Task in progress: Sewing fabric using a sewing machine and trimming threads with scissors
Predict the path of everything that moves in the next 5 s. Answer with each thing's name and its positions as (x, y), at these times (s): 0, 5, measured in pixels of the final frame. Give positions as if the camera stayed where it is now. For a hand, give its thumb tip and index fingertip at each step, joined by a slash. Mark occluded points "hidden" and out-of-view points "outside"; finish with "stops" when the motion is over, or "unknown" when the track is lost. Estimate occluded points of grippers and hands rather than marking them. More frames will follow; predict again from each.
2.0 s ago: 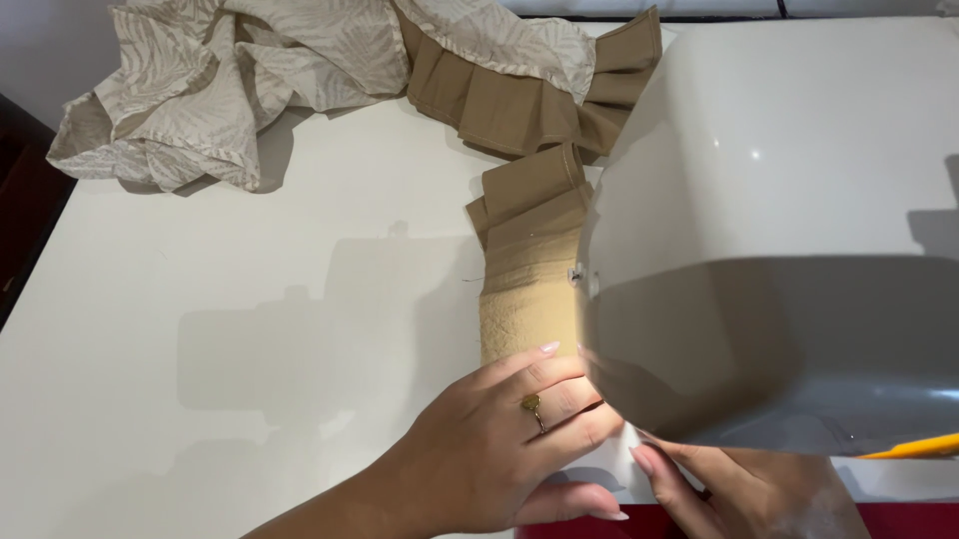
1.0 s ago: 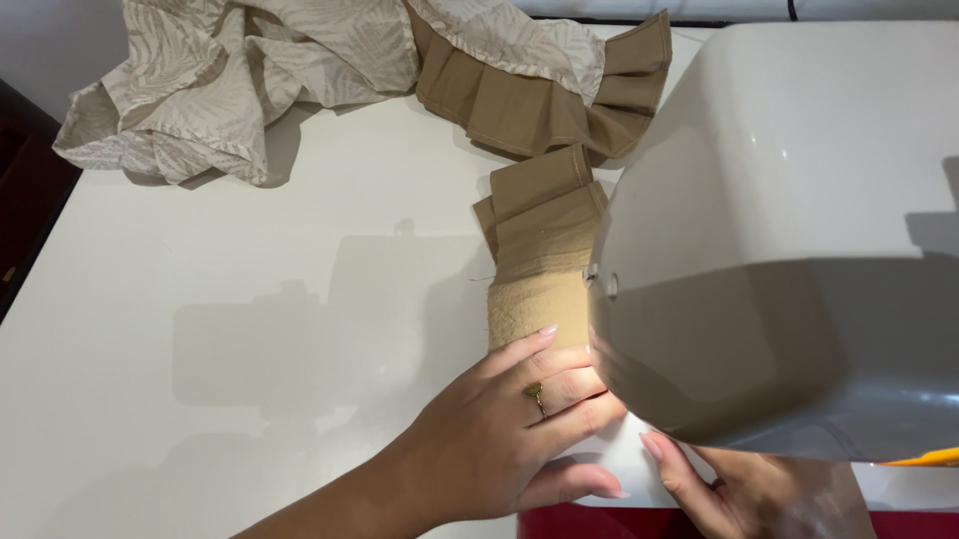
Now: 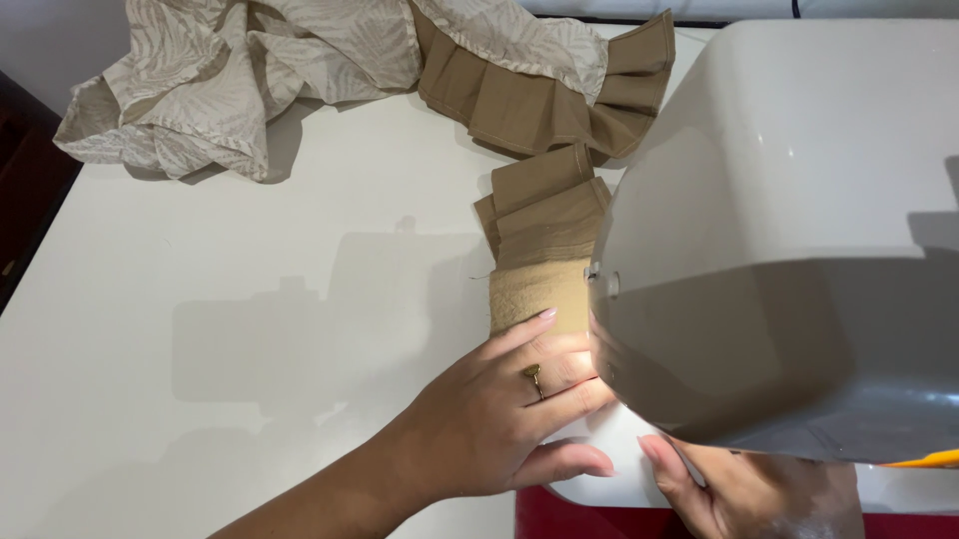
long tan fabric strip: (541, 249) (535, 319)
left hand: (607, 468)/(600, 395) (605, 266)/(632, 255)
right hand: (662, 441)/(684, 436) (812, 342)/(813, 284)

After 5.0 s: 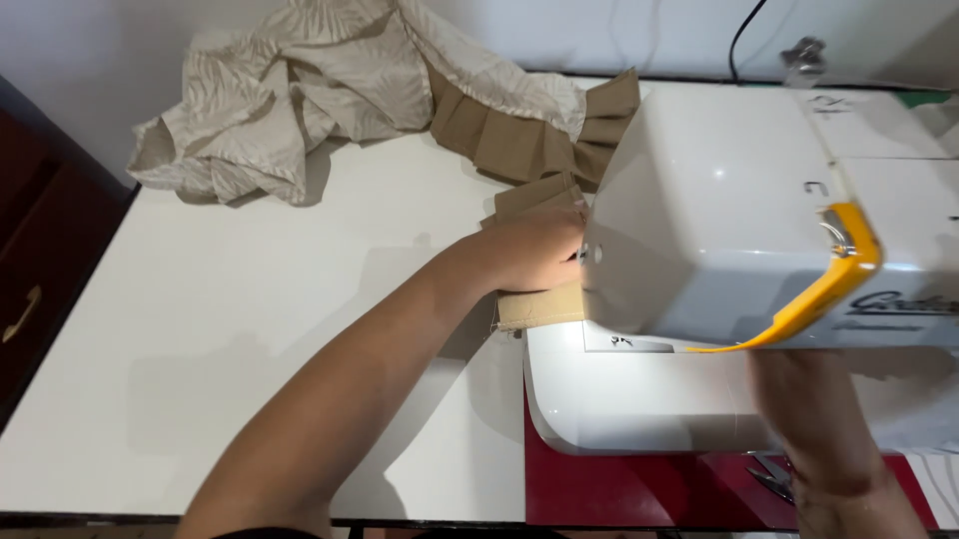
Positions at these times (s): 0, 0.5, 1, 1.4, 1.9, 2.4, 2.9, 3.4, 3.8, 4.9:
long tan fabric strip: (536, 304) (529, 329) (504, 369) (421, 376) (462, 392) (463, 401) (469, 397) (466, 390) (469, 392) (466, 408)
blue thread snips: (776, 481) (776, 481) (776, 481) (776, 481) (813, 494) (610, 517) (569, 491) (570, 471) (575, 474) outside
left hand: (591, 257)/(613, 250) (559, 282)/(521, 281) (502, 340)/(473, 352) (423, 496)/(404, 519) (560, 497)/(548, 514) (556, 510)/(573, 504) (538, 466)/(536, 503) (545, 451)/(530, 498) (553, 455)/(533, 501) (565, 482)/(556, 535)
right hand: (751, 305)/(748, 262) (754, 279)/(742, 253) (757, 315)/(762, 266) (829, 491)/(830, 448) (835, 486)/(820, 471) (617, 514)/(607, 525) (582, 488)/(561, 511) (581, 480)/(558, 479) (585, 487)/(569, 477) (587, 516)/(587, 487)

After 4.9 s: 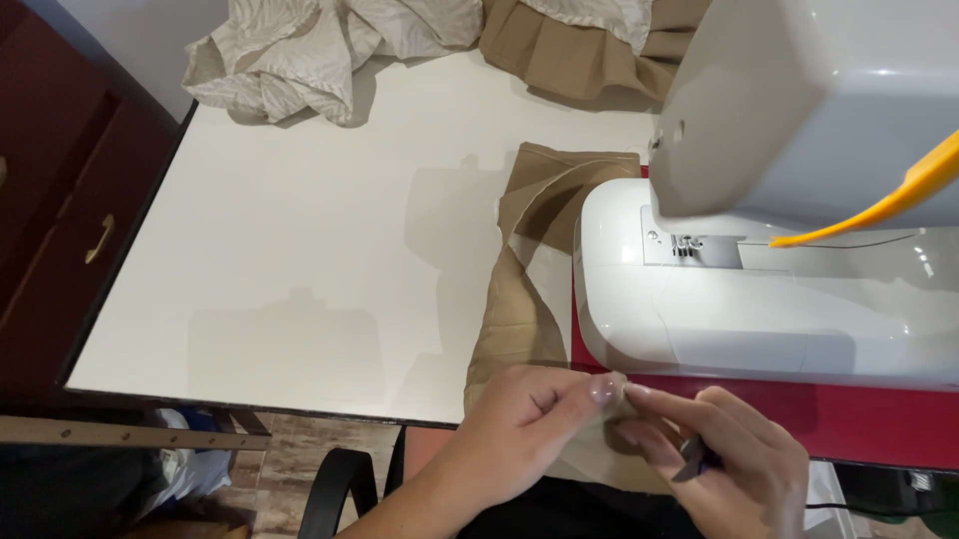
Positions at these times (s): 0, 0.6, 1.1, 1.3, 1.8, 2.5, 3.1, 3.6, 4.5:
long tan fabric strip: (512, 314) (508, 323) (505, 326) stops
blue thread snips: (689, 454) (724, 466) (764, 487) (689, 440) (660, 453) (662, 457) (653, 460) (655, 464) (703, 484)
left hand: (614, 385)/(601, 437) (608, 418)/(621, 431) (612, 425)/(617, 442) (616, 438)/(629, 447) (614, 449)/(626, 459) (616, 454)/(632, 457) (625, 445)/(619, 478) (626, 447)/(627, 478) (625, 437)/(634, 456)
right hand: (632, 423)/(635, 394) (670, 425)/(666, 415) (744, 534)/(737, 449) (696, 449)/(708, 401) (693, 447)/(680, 422) (691, 453)/(678, 421) (698, 460)/(669, 429) (704, 443)/(668, 431) (674, 517)/(692, 425)

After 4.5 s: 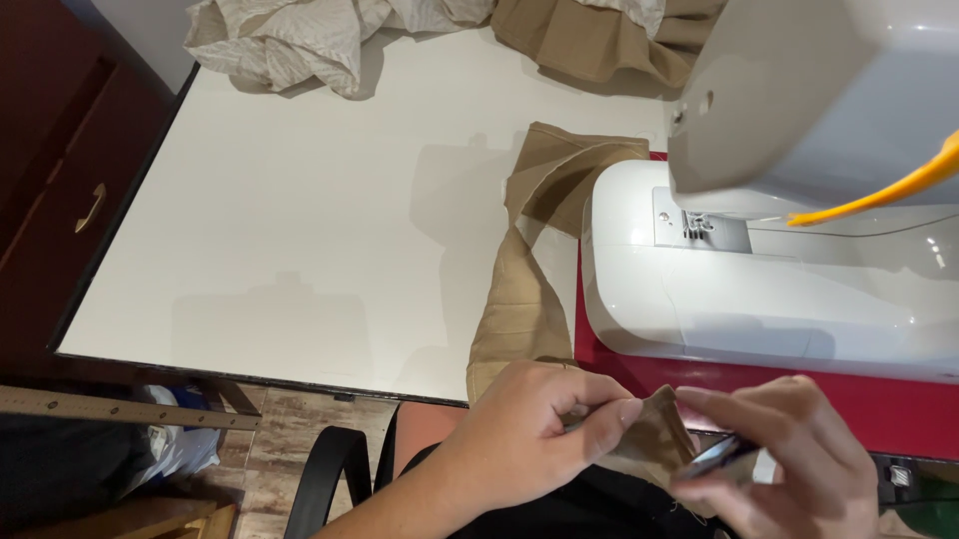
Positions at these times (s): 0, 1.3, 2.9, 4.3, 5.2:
long tan fabric strip: (517, 299) (515, 303) (531, 302) (495, 338) (221, 466)
blue thread snips: (716, 455) (664, 425) (880, 439) (864, 402) hidden
left hand: (638, 409)/(645, 430) (635, 413)/(622, 449) (580, 387)/(575, 426) (412, 431)/(441, 425) (3, 516)/(96, 410)
right hand: (682, 491)/(703, 402) (695, 434)/(673, 397) (855, 448)/(892, 427) (679, 469)/(631, 484) (401, 316)/(385, 262)

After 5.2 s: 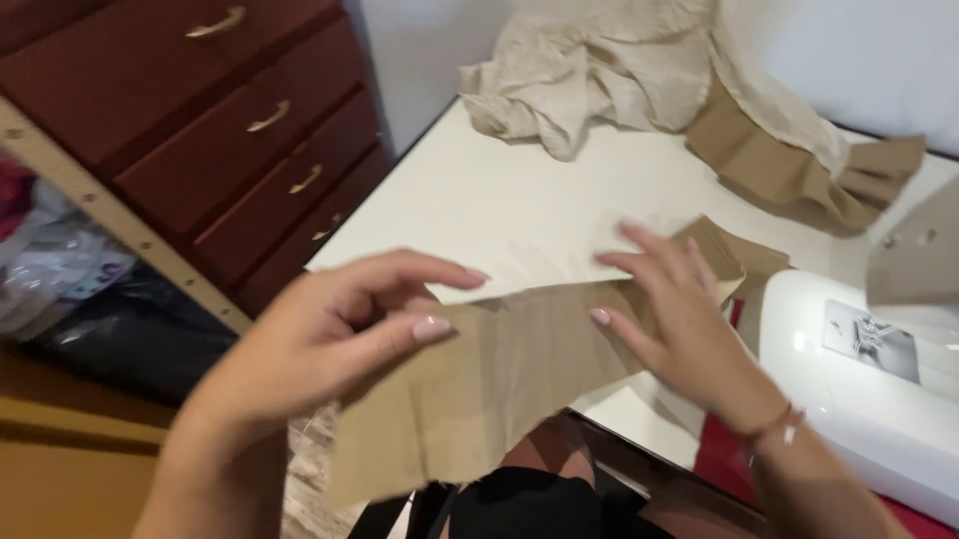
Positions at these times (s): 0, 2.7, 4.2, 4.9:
long tan fabric strip: (547, 344) (307, 324) (534, 315) (603, 368)
left hand: (439, 322)/(479, 288) outside (758, 404)/(781, 343) (824, 485)/(842, 516)
right hand: (599, 318)/(597, 275) outside/(542, 2) (854, 403)/(835, 402) outside

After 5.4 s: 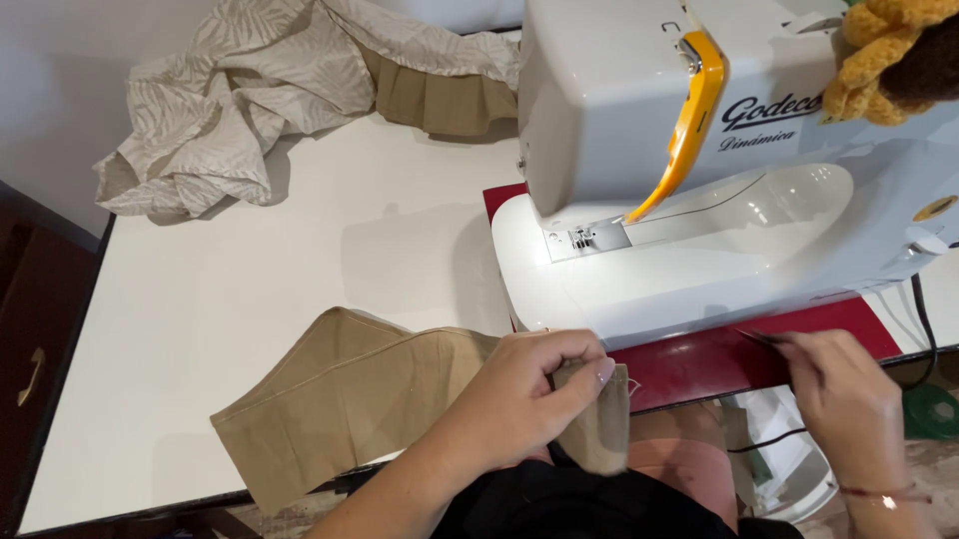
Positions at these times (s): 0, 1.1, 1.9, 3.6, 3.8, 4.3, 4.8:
long tan fabric strip: (382, 392) (394, 389) (402, 386) (409, 384) (400, 386) (389, 394) (377, 400)
blue thread snips: (769, 340) (640, 408) (637, 408) (863, 407) (865, 428) (654, 408) (655, 398)
left hand: (607, 362)/(592, 393) (611, 377)/(594, 410) (613, 380)/(591, 415) (584, 448)/(580, 465) (587, 440)/(580, 415) (562, 390)/(578, 374) (562, 410)/(564, 422)
right hand: (791, 346)/(784, 340) (633, 424)/(651, 435) (632, 419)/(653, 446) (807, 392)/(804, 387) (831, 430)/(815, 370) (607, 408)/(616, 427) (618, 402)/(621, 424)

